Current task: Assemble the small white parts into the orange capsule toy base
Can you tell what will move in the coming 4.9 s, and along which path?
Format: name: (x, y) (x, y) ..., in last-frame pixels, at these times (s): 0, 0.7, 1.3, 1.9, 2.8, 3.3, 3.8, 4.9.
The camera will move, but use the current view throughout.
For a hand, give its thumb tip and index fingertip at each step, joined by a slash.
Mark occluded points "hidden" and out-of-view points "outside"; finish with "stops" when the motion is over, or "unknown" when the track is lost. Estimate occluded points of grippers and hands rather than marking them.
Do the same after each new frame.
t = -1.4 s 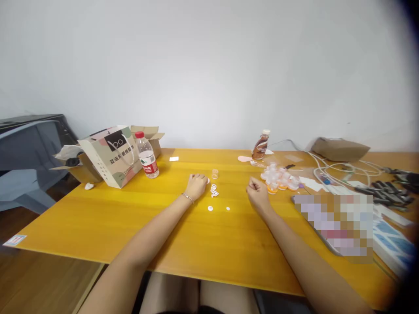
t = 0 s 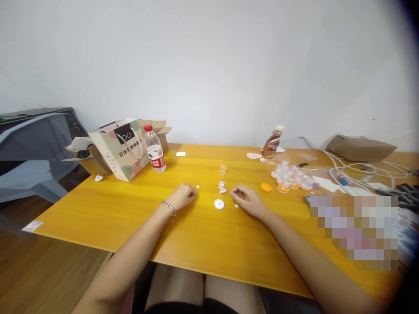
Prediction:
white round capsule base: (219, 204) (219, 206) (220, 206) (220, 206) (220, 200) (238, 180) (242, 178) (220, 195)
left hand: (193, 195)/(195, 199) (219, 202)/(220, 201) (220, 205)/(223, 203) (219, 206)/(221, 204) (217, 202)/(220, 199) (205, 190)/(207, 186) (197, 195)/(205, 187) (217, 196)/(217, 189)
right hand: (232, 193)/(231, 196) (219, 211)/(216, 204) (219, 211)/(217, 205) (219, 211)/(217, 205) (221, 204)/(216, 196) (238, 183)/(239, 175) (243, 181)/(244, 174) (221, 199)/(219, 190)

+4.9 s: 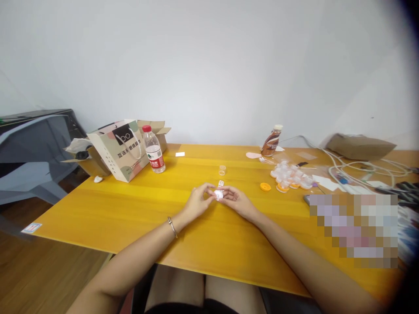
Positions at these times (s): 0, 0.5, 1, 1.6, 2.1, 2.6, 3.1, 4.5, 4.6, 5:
white round capsule base: (219, 194) (220, 195) (233, 183) (230, 185) (227, 188) (227, 188) (223, 194) (218, 202) stops
tiny white peg: (236, 206) (236, 206) (236, 206) hidden hidden hidden (217, 196) hidden hidden hidden
left hand: (216, 196)/(216, 189) (217, 198)/(217, 191) (230, 217)/(236, 203) (225, 210)/(230, 211) (223, 209)/(224, 210) (221, 207)/(221, 210) (216, 198)/(219, 196) (216, 198)/(212, 200) (216, 198)/(211, 199) (219, 198)/(213, 196)
right hand: (220, 199)/(218, 190) (221, 199)/(219, 190) (233, 184)/(234, 178) (229, 188)/(230, 181) (228, 190)/(226, 183) (228, 190)/(226, 183) (225, 195)/(222, 187) (218, 204)/(214, 197) stops

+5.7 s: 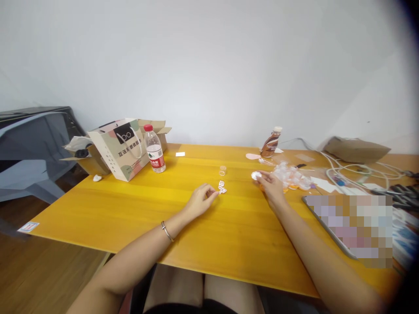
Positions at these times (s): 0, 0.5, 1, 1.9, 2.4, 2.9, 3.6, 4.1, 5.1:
white round capsule base: (256, 176) (228, 191) (228, 188) (225, 194) (220, 202) (220, 207) hidden hidden hidden
orange round capsule cover: (246, 195) (233, 201) (222, 200) (220, 193) (220, 199) (220, 205) stops
left hand: (218, 193)/(216, 195) (226, 212)/(234, 200) (221, 204)/(221, 203) (218, 197)/(224, 187) (215, 201)/(227, 194) (216, 207)/(229, 198) (221, 207)/(225, 191) (218, 198)/(226, 189) (215, 193)/(218, 193)
right hand: (256, 175)/(257, 171) (230, 190)/(227, 185) (229, 191)/(228, 182) (223, 198)/(222, 189) (221, 204)/(221, 195) (221, 208)/(216, 200) (228, 193)/(224, 187) (224, 198)/(219, 194) (227, 195)/(225, 195)

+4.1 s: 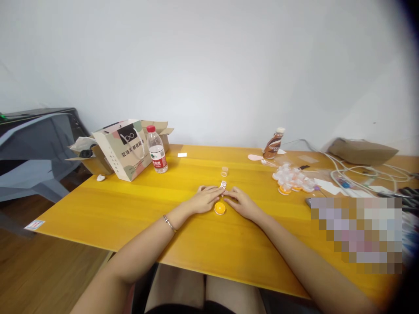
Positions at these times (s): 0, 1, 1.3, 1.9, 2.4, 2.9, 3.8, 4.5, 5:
small white slotted wheel: (224, 191) (226, 194) (224, 194) (232, 185) (236, 184) (232, 186) (225, 193) stops
small white slotted part: (223, 184) (223, 184) (223, 184) (223, 184) (223, 184) (222, 186) (218, 191) (212, 197) (213, 196)
left hand: (219, 198)/(227, 190) (216, 194)/(220, 194) (218, 195)/(222, 193) (225, 202)/(233, 195) (223, 186)/(224, 183) (223, 186)/(222, 187) (221, 195)/(221, 189) (215, 203)/(218, 194) (218, 197)/(216, 200)
right hand: (225, 198)/(220, 194) (228, 196)/(227, 196) (227, 196)/(226, 195) (234, 187)/(235, 185) (237, 186)/(238, 182) (235, 189)/(235, 185) (228, 194)/(227, 191) stops

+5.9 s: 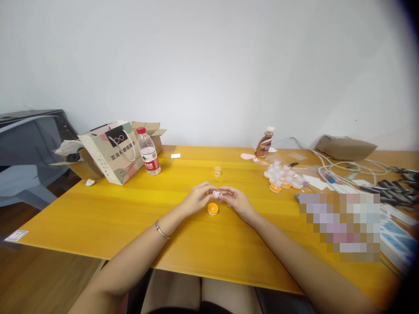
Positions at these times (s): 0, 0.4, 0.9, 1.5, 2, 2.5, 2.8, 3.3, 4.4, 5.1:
small white slotted wheel: (217, 194) (217, 194) (216, 196) (217, 195) (218, 194) (218, 197) (218, 196) (219, 194) (232, 179) (224, 186)
small white notched part: (229, 205) (229, 205) (229, 205) (229, 205) (229, 205) hidden hidden hidden hidden (215, 189)
left hand: (214, 195)/(219, 191) (214, 195)/(217, 192) (217, 197)/(219, 194) (218, 196)/(217, 193) (216, 198)/(220, 193) (215, 200)/(221, 196) (216, 201)/(222, 194) (217, 199)/(222, 193) (231, 208)/(236, 204) (215, 192)/(213, 192)
right hand: (219, 197)/(217, 190) (220, 196)/(220, 190) (219, 196)/(222, 192) (220, 197)/(222, 193) (221, 195)/(221, 188) (220, 196)/(221, 189) (220, 195)/(221, 189) (220, 196)/(223, 190) (234, 181)/(236, 180) (225, 190)/(224, 184)

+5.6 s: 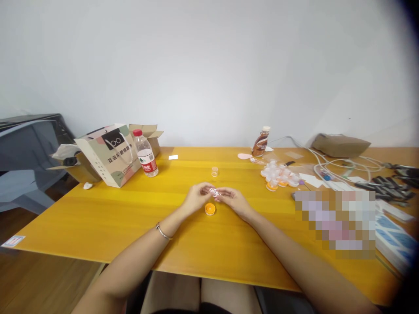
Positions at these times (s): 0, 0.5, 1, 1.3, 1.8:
small white slotted wheel: (216, 193) (216, 192) (217, 195) (215, 190) (209, 203)
left hand: (214, 193)/(216, 188) (213, 193)/(219, 190) (215, 196)/(221, 191) (217, 191)/(216, 186) (210, 204)/(213, 203)
right hand: (217, 196)/(215, 191) (218, 196)/(217, 190) (219, 195)/(219, 192) (219, 192)/(219, 191) (212, 216)/(212, 205)

